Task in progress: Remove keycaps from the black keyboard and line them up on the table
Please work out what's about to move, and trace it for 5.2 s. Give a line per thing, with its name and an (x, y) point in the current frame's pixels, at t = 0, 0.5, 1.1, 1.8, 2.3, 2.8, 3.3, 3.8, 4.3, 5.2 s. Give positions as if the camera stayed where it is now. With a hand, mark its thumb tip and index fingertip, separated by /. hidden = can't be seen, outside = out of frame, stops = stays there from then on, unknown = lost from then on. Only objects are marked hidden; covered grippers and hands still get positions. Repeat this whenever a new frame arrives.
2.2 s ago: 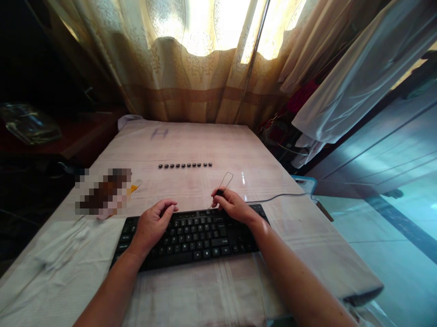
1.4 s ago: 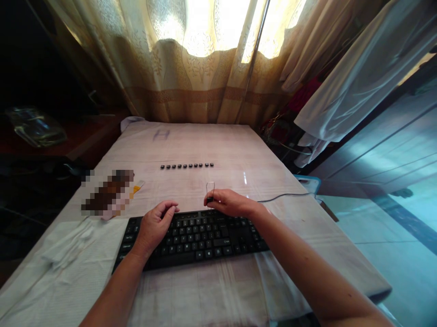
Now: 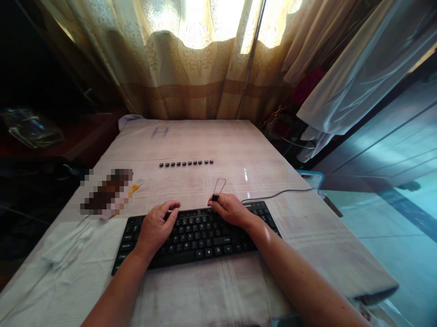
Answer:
wire keycap puller with black handle: (215, 197) (216, 200) (225, 189) (218, 197) (220, 199) (231, 219) (231, 222) stops
small black keycap: hidden hidden (211, 204) (203, 209) (200, 208) (197, 206) (199, 200) (200, 193) (216, 161) (216, 161)
left hand: (176, 210)/(178, 206) (178, 211)/(181, 210) (181, 211)/(183, 210) (205, 213)/(205, 210) (201, 210)/(200, 199) (200, 209)/(200, 205) (201, 213)/(199, 211) (195, 205)/(194, 199) stops
right hand: (209, 203)/(210, 209) (208, 204)/(210, 209) (216, 192)/(215, 199) (209, 201)/(207, 208) (212, 200)/(206, 198) (231, 213)/(221, 210) (203, 212)/(193, 206) (206, 194)/(199, 194) (219, 163)/(216, 162) (219, 162)/(216, 161)

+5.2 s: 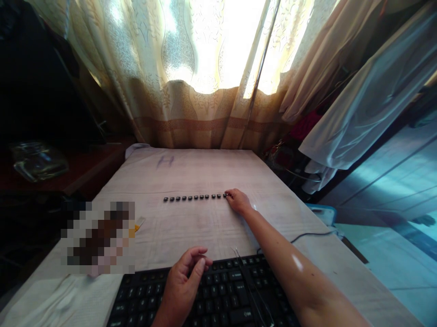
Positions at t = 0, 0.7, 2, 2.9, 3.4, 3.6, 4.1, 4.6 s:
wire keycap puller with black handle: (249, 280) (249, 280) (249, 280) (307, 266) (300, 269) (302, 264) (276, 231) (231, 230)
left hand: (207, 258)/(206, 252) (207, 259)/(206, 253) (208, 265)/(213, 258) outside/(200, 287) outside/(180, 283) outside/(208, 301) outside/(242, 304) (168, 246)/(170, 231)
right hand: (228, 196)/(224, 194) (236, 204)/(231, 199) (244, 261)/(238, 259) (294, 257)/(292, 250) (280, 257)/(276, 253) (285, 252)/(279, 250) (262, 233)/(261, 229) (223, 244)/(223, 245)

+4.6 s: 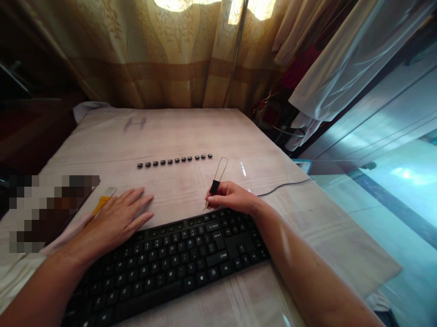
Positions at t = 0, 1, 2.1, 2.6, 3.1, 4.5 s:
wire keycap puller with black handle: (214, 187) (208, 195) (202, 205) (209, 203) (211, 209) (212, 208)
right hand: (207, 202)/(207, 203) (205, 210)/(203, 209) (202, 215)/(207, 221) (205, 215)/(205, 219) stops

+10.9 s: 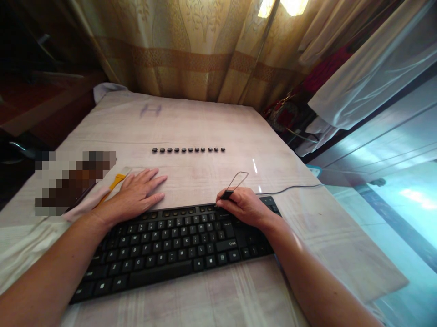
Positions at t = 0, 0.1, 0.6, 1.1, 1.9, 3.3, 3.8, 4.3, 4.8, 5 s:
wire keycap puller with black handle: (227, 194) (228, 194) (229, 193) (236, 188) (238, 196) (230, 203) (223, 218) (228, 225) stops
small black keycap: hidden hidden hidden (221, 202) (221, 203) (207, 211) (201, 200) (209, 204) (221, 190) (238, 148)
left hand: (162, 193)/(163, 179) (162, 193)/(163, 178) (162, 193)/(163, 179) (162, 193)/(163, 179) (191, 206)/(193, 199) (207, 221)/(210, 216) (201, 205)/(201, 200) (204, 211)/(206, 205) (206, 210)/(206, 202) (200, 204)/(200, 203)
right hand: (217, 202)/(217, 205) (217, 202)/(218, 206) (219, 200)/(220, 206) (222, 195)/(224, 202) (224, 198)/(222, 204) (214, 207)/(211, 209) (222, 210)/(210, 207) (218, 208)/(208, 200) (226, 194)/(219, 192) (238, 154)/(236, 152)

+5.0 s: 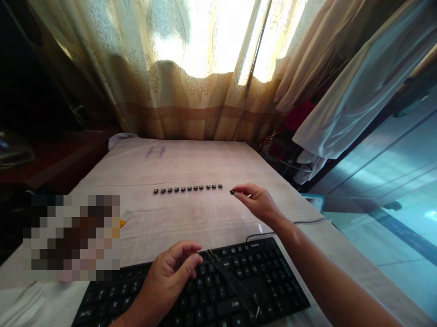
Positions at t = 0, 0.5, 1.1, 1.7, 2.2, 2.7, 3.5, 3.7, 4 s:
wire keycap puller with black handle: (231, 281) (231, 281) (231, 281) (231, 281) (231, 281) (231, 281) (234, 283) (240, 279) (236, 280)
small black keycap: (232, 192) (226, 185) stops
left hand: (199, 255)/(199, 251) (190, 240)/(195, 243) (190, 241)/(195, 244) (191, 240)/(195, 243) (193, 244)/(195, 248) (182, 262)/(186, 258) (200, 294)/(209, 271) (199, 294)/(203, 279) (202, 298)/(202, 293)
right hand: (234, 194)/(232, 192) (228, 186)/(226, 185) (228, 186)/(225, 185) (230, 188)/(227, 183) (236, 204)/(232, 202) (230, 254)/(224, 250) (233, 289)/(226, 285) (234, 286)/(233, 279) (247, 290)/(238, 271)

